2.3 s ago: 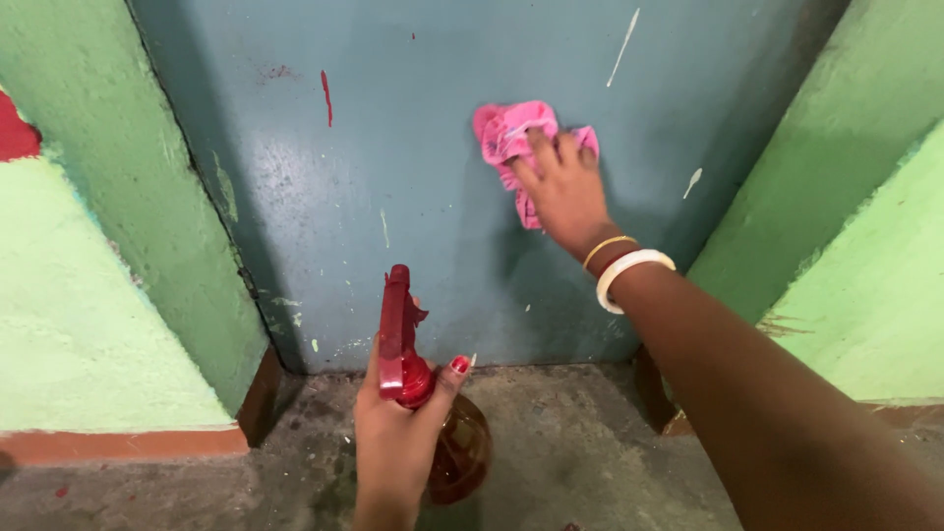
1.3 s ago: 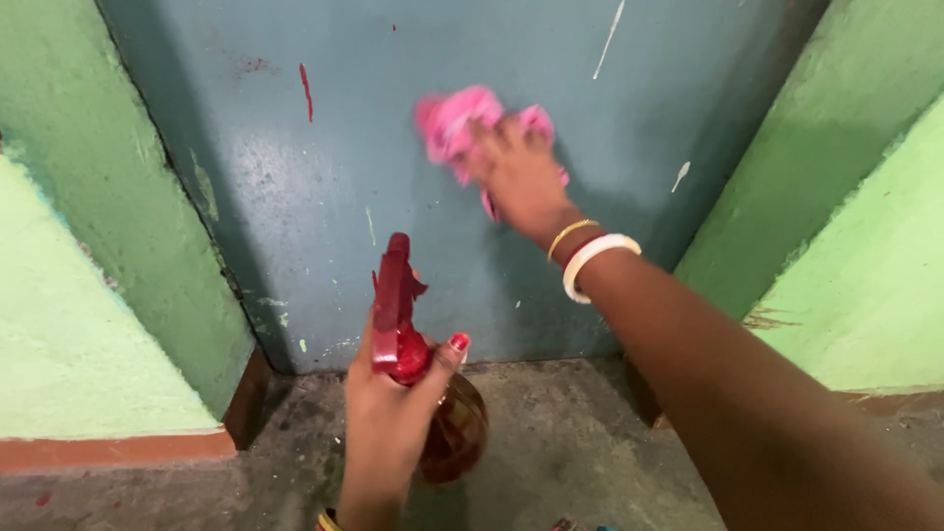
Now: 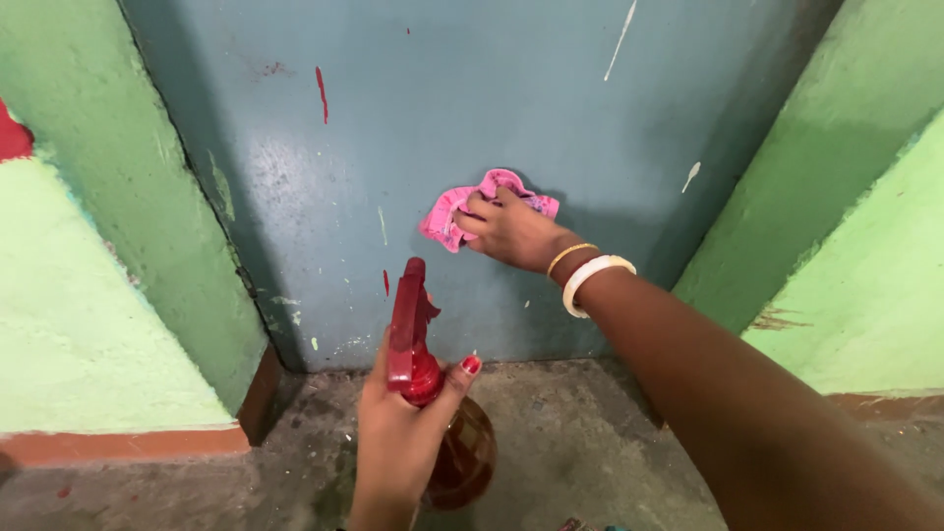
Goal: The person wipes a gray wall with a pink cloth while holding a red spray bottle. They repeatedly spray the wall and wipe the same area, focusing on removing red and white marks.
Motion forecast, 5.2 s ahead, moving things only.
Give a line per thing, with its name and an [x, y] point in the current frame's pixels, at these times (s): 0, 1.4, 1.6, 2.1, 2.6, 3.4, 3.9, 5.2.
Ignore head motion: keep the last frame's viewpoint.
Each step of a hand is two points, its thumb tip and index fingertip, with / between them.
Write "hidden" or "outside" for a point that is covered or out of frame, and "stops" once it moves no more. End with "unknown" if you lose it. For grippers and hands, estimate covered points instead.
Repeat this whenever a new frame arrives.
pink cloth: [484, 207] [533, 81] [608, 67] [506, 191] [595, 67] [506, 143] [541, 69] [507, 144]
left hand: [471, 365]/[430, 309] [474, 383]/[434, 326] [478, 379]/[436, 330] [481, 382]/[431, 318] [479, 378]/[440, 335] [473, 380]/[440, 347] [478, 384]/[444, 344] [481, 384]/[434, 315]
right hand: [495, 240]/[485, 234] [548, 118]/[530, 93] [599, 89]/[622, 35] [507, 231]/[497, 221] [597, 98]/[597, 43] [515, 187]/[498, 168] [554, 102]/[536, 62] [517, 194]/[500, 173]

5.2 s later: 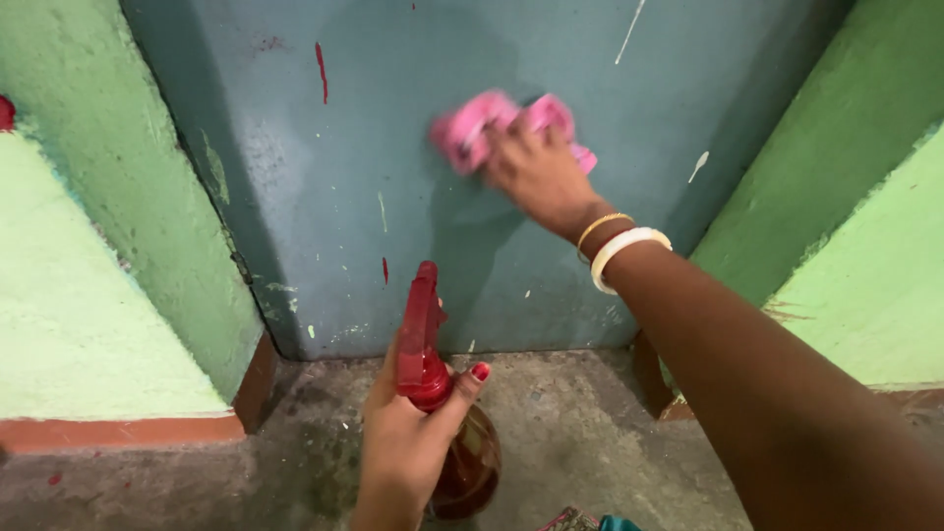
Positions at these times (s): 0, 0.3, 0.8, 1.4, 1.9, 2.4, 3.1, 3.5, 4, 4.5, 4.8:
pink cloth: [504, 130] [499, 142] [609, 41] [528, 175] [611, 89] [557, 206] [566, 167] [561, 144] [537, 168] [551, 136] [524, 164]
left hand: [478, 376]/[430, 306] [475, 377]/[423, 305] [473, 379]/[424, 306] [475, 378]/[428, 314] [481, 378]/[429, 314] [483, 377]/[432, 312] [493, 379]/[441, 313] [487, 383]/[436, 312] [487, 389]/[445, 322] [484, 379]/[440, 309] [497, 380]/[453, 316]
right hand: [514, 182]/[497, 160] [505, 185]/[486, 175] [632, 20]/[662, 7] [537, 214]/[516, 209] [602, 136]/[610, 91] [561, 237]/[539, 232] [572, 213]/[552, 194] [569, 191]/[546, 163] [545, 209]/[524, 196] [555, 186]/[536, 159] [531, 206]/[512, 192]

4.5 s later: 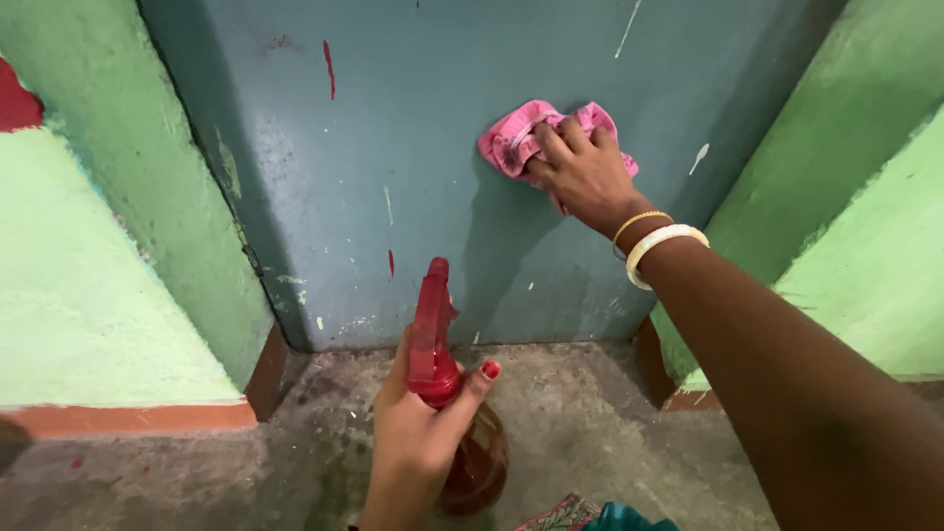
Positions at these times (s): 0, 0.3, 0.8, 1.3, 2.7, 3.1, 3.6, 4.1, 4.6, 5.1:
pink cloth: [549, 140] [523, 167] [577, 59] [518, 139] [526, 141] [584, 70] [513, 195] [608, 76] [534, 196] [566, 99]
right hand: [554, 189]/[534, 162] [530, 208]/[511, 194] [592, 92]/[586, 67] [528, 185]/[510, 167] [539, 188]/[520, 167] [572, 106]/[576, 68] [521, 226]/[500, 221] [602, 110]/[606, 72] [541, 229]/[524, 219] [578, 131]/[567, 108]

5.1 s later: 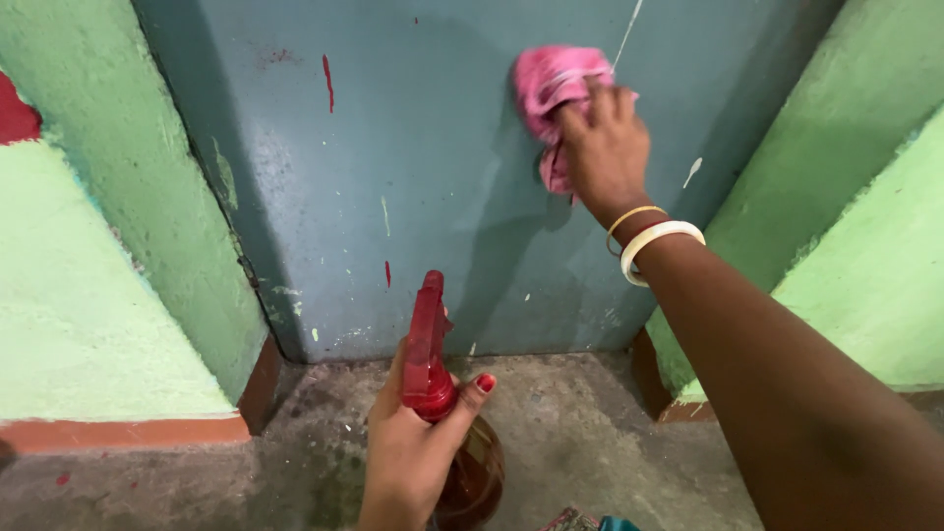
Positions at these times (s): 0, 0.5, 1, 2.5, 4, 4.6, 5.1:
pink cloth: [561, 103] [538, 145] [537, 148] [559, 115] [520, 199] [566, 95] [521, 182]
right hand: [573, 135]/[562, 112] [544, 198]/[526, 170] [546, 190]/[530, 173] [565, 142]/[559, 123] [528, 231]/[509, 225] [569, 132]/[562, 102] [525, 218]/[506, 207]

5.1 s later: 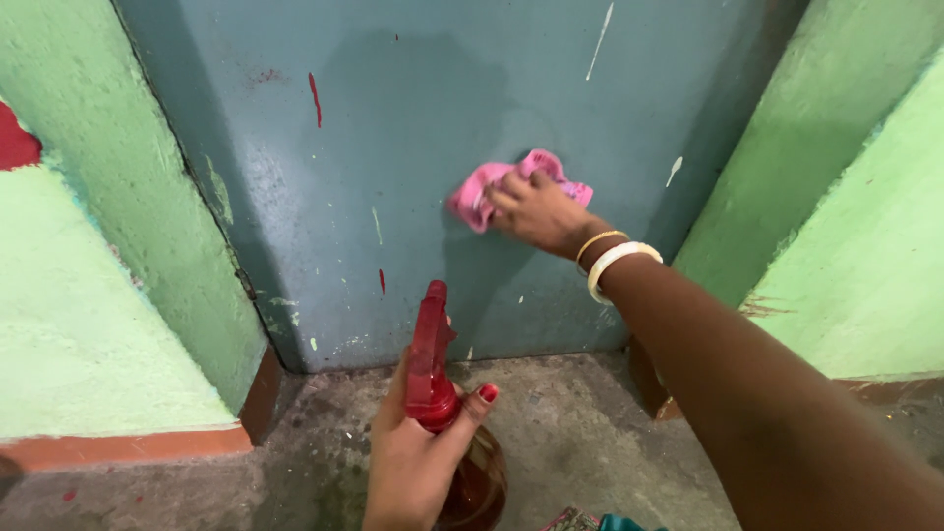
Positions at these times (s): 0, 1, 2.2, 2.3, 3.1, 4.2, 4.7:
pink cloth: [513, 187] [518, 189] [508, 186] [518, 151] [518, 172] [528, 116] [519, 171]
red spray bottle: [447, 413] [438, 418] [431, 418] [430, 419] [423, 423] [448, 425] [443, 425]
left hand: [492, 395]/[438, 327] [483, 405]/[431, 330] [473, 402]/[434, 352] [470, 401]/[432, 353] [463, 406]/[413, 345] [489, 413]/[445, 352] [487, 411]/[442, 351]
right hand: [518, 223]/[499, 213] [532, 226]/[503, 216] [524, 222]/[500, 209] [526, 179]/[507, 162] [525, 205]/[506, 192] [540, 147]/[524, 127] [531, 211]/[511, 198]

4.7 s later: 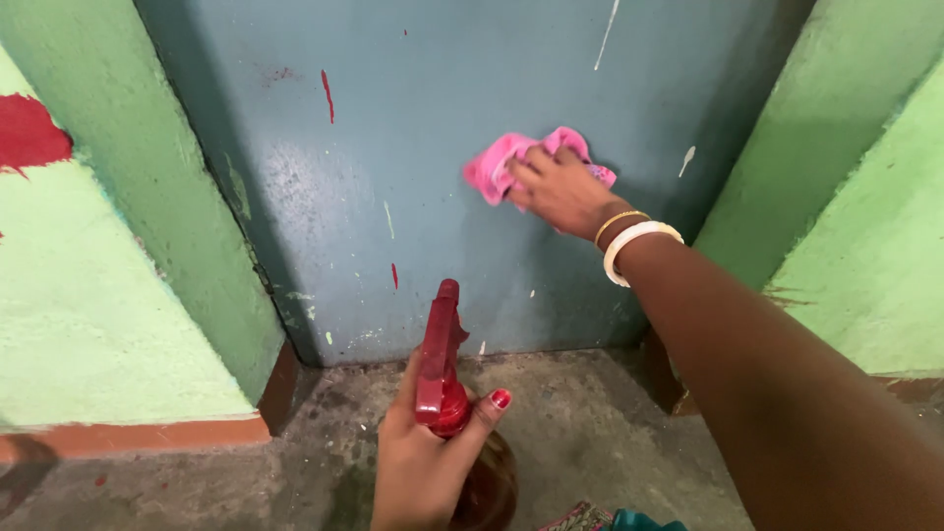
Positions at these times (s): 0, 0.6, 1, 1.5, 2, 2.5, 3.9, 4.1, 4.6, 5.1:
pink cloth: [531, 162] [563, 81] [475, 194] [527, 59] [467, 161] [537, 55] [628, 92] [586, 66] [432, 192] [471, 161]
red spray bottle: [456, 414] [465, 418] [465, 422] [464, 419] [456, 423] [448, 374] [344, 217] [351, 284] [420, 387] [408, 396]
left hand: [499, 401]/[455, 342] [503, 408]/[458, 346] [507, 408]/[462, 347] [500, 410]/[453, 345] [495, 412]/[451, 344] [492, 354]/[446, 294] [378, 179]/[350, 148] [384, 250]/[339, 190] [453, 364]/[407, 316] [442, 367]/[391, 333]
right hand: [543, 203]/[523, 190] [558, 114]/[557, 76] [479, 229]/[473, 222] [547, 56]/[544, 10] [483, 192]/[465, 184] [548, 81]/[537, 46] [616, 118]/[626, 82] [573, 101]/[593, 44] [437, 231]/[422, 219] [480, 199]/[467, 193]

